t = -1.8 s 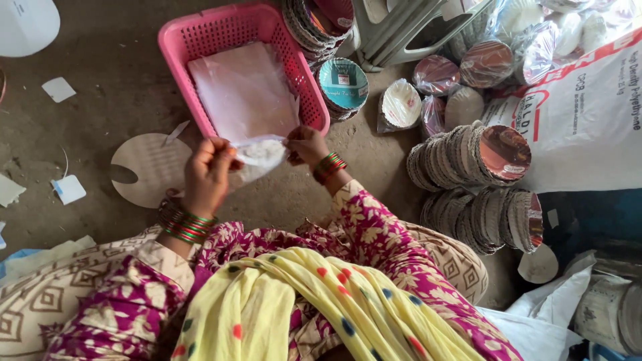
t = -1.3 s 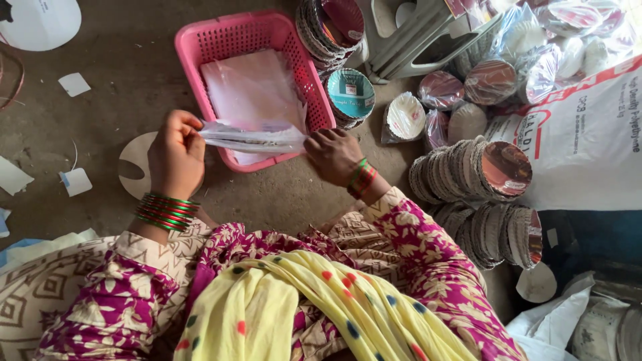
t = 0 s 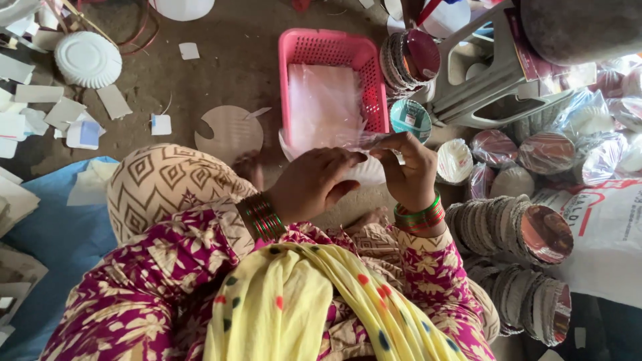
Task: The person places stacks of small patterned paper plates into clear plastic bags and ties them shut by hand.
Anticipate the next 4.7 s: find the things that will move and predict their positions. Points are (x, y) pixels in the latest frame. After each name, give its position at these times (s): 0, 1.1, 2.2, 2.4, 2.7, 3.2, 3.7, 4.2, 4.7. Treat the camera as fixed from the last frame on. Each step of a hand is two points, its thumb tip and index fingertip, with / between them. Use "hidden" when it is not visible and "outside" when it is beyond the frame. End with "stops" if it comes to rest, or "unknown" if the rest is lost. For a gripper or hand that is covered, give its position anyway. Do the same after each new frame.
clear plastic bag of pink and white paper plates: (353, 165) (278, 144) (296, 235) (301, 232) (311, 177) (305, 183) (304, 195) (307, 200) (307, 218)
left hand: (353, 189)/(357, 159) (275, 129)/(298, 138) (307, 212)/(313, 202) (307, 199)/(309, 183) (310, 187)/(316, 176) (301, 186)/(303, 175) (298, 194)/(309, 186) (305, 196)/(311, 189) (307, 209)/(307, 208)
right hand: (380, 147)/(379, 145) (317, 200)/(313, 199) (311, 205)/(311, 193) (314, 196)/(314, 188) (329, 168)/(321, 179) (312, 194)/(315, 173) (312, 199)/(313, 187) (312, 199)/(319, 192) (312, 232)/(311, 227)

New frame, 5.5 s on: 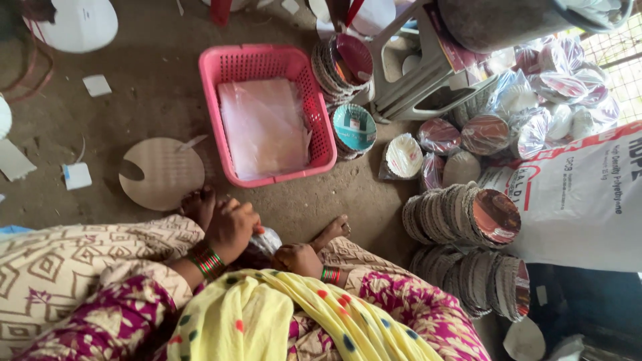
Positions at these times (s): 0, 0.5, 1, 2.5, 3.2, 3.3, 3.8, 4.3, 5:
clear plastic bag of pink and white paper plates: (263, 245) (261, 245) (265, 245) (280, 209) (281, 208) (281, 212) (335, 191) hidden hidden
left hand: (259, 226)/(255, 228) (267, 226)/(269, 224) (264, 234)/(275, 231) (275, 207)/(278, 204) (272, 218)/(272, 212) (273, 209)/(269, 204) (286, 225)/(287, 211) (279, 241)/(277, 234) (273, 258)/(267, 247)
right hand: (279, 264)/(281, 260) (270, 244)/(272, 241) (272, 232)/(274, 228) (280, 221)/(280, 208) (280, 232)/(285, 230) (278, 231)/(284, 229) (359, 220)/(358, 208) (365, 155)/(366, 142) (277, 210)/(268, 199)

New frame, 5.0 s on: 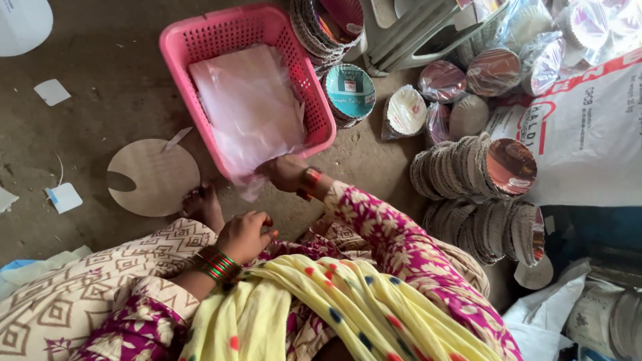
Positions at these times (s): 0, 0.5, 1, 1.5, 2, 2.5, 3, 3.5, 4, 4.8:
clear plastic bag: (249, 165) (243, 164) (261, 178) (256, 183) (253, 200) (256, 204) (264, 205) (265, 222) (207, 191) (233, 176)
stack of teal patterned paper plates: (349, 91) (349, 91) (349, 91) (349, 91) (349, 91) (343, 91) (377, 81) (352, 106) (271, 170) (325, 226)
left hand: (274, 233)/(266, 223) (234, 180)/(234, 179) (246, 197)/(240, 206) (239, 190)/(224, 174) (221, 177)/(222, 175) (238, 187)/(220, 188) (227, 189)/(236, 190) (233, 195)/(240, 197) (285, 217)/(258, 180) (214, 182)/(208, 154)
right hand: (270, 183)/(260, 172) (249, 206)/(241, 187) (279, 159)/(279, 153) (279, 153)/(279, 148) (279, 176)/(270, 157) (353, 106)/(357, 119) (393, 94)/(387, 95) (364, 101)/(359, 90) (288, 140)/(283, 129) (302, 203)/(274, 144)

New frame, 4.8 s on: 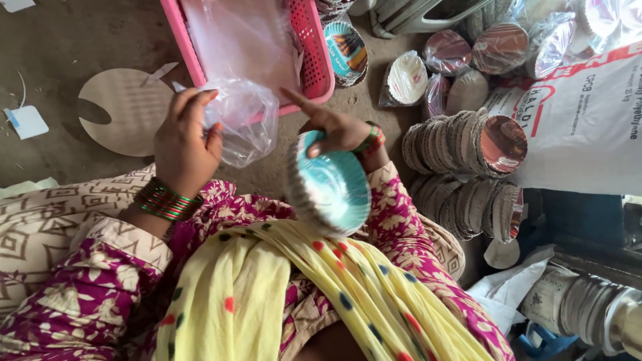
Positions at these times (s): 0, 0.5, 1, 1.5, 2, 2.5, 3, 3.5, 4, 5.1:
clear plastic bag: (239, 120) (223, 106) (220, 101) (236, 114) (255, 119) (244, 116) (245, 136) (294, 136) (324, 129) (337, 190)
stack of teal patterned paper plates: (329, 185) (255, 158) (244, 132) (256, 132) (256, 112) (246, 112) (255, 144) (287, 156) (324, 146) (344, 197)
left hand: (217, 124)/(213, 91) (202, 119)/(190, 114) (194, 113)/(193, 113) (210, 130)/(207, 130) (284, 185)/(272, 181) (203, 126)/(188, 124) (175, 113)/(164, 118) (274, 157)/(264, 115) (294, 150)/(301, 122) (335, 253)/(341, 237)
right hand: (307, 159)/(282, 93) (271, 142)/(267, 127) (269, 124)/(268, 122) (276, 125)/(273, 122) (283, 124)/(278, 119) (301, 129)/(301, 112) (307, 162)/(312, 140) (372, 113)/(362, 105) (391, 101)/(385, 73) (355, 197)/(300, 173)

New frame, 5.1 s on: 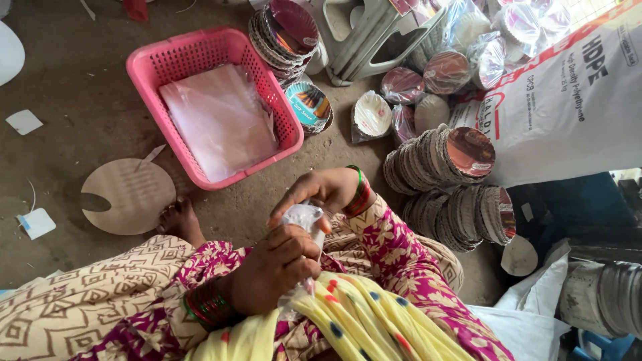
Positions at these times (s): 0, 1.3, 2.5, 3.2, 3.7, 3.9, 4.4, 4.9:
clear plastic bag: (303, 229) (249, 222) (276, 199) (242, 179) (253, 204) (203, 157) (207, 173) (267, 190)
stack of teal patterned paper plates: (304, 233) (253, 222) (276, 206) (263, 208) (255, 209) (203, 157) (204, 171) (267, 193)
left hand: (312, 287)/(313, 270) (213, 150)/(235, 170) (265, 200)/(254, 193) (240, 172)/(251, 182) (232, 169)/(237, 183) (217, 169)/(224, 178) (212, 160)/(222, 168) (253, 183)/(258, 199)
right hand: (319, 231)/(270, 220) (291, 154)/(280, 169) (285, 154)/(282, 163) (254, 210)/(245, 196) (264, 174)/(273, 180) (247, 210)/(245, 178) (252, 206)/(240, 194) (251, 217)/(252, 201)

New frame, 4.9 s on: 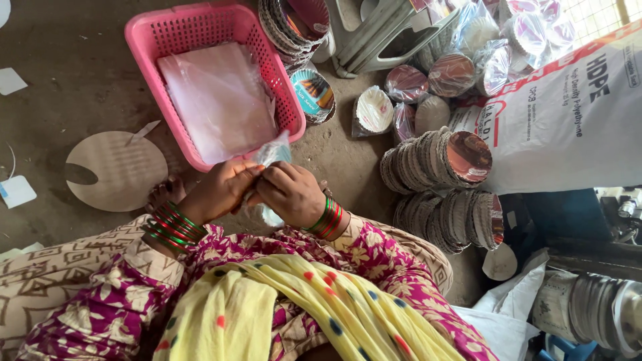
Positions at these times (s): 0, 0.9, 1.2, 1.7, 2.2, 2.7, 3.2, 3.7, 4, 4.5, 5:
clear plastic bag: (272, 175) (272, 215) (268, 211) (266, 211) (254, 199) (249, 186) (279, 193) (262, 167) (254, 192) (250, 187) (244, 204)
stack of teal patterned paper plates: (272, 178) (273, 220) (268, 213) (266, 214) (259, 206) (249, 192) (279, 197) (263, 175) (255, 183) (243, 197) (241, 214)
left hand: (257, 167)/(261, 184) (252, 165)/(263, 172) (262, 189)/(267, 182) (264, 190)/(259, 178) (263, 193)/(267, 191) (246, 167)/(246, 147) (251, 170)/(250, 152) (244, 169)/(252, 160) (255, 177)/(261, 163) (256, 172)/(260, 161) (236, 161)/(239, 159)
right hand: (256, 202)/(258, 185) (273, 167)/(268, 164) (269, 166)/(268, 164) (272, 168)/(268, 163) (272, 162)/(270, 170) (247, 183)/(252, 158) (260, 179)/(271, 167) (251, 186)/(262, 172) (249, 193)/(254, 188) (255, 191)/(262, 178) (243, 207)/(249, 202)

